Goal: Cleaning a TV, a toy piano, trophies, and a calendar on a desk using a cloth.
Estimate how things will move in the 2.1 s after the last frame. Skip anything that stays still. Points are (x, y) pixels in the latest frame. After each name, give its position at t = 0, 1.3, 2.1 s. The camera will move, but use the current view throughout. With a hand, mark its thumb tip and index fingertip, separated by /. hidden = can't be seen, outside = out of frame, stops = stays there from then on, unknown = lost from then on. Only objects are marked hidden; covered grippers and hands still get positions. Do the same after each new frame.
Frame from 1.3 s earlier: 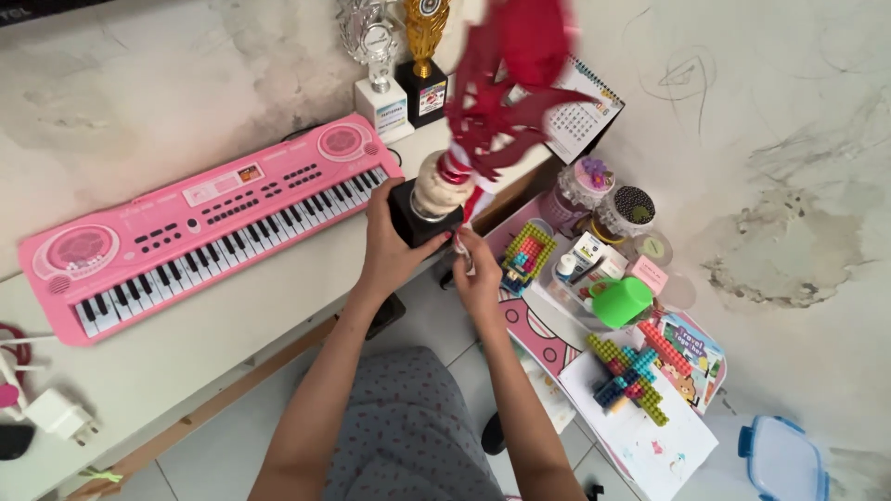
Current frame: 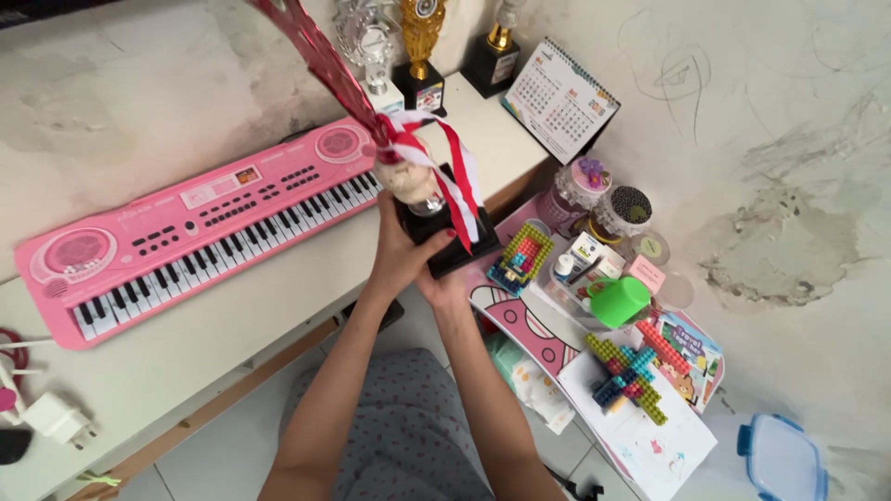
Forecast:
red trophy with ribbon and black base: (390, 146) (457, 138) (434, 174)
left hand: (451, 231)/(405, 180) (453, 234)/(411, 181) (439, 249)/(409, 189)
right hand: (451, 220)/(427, 202) (491, 222)/(454, 195) (506, 204)/(507, 178)

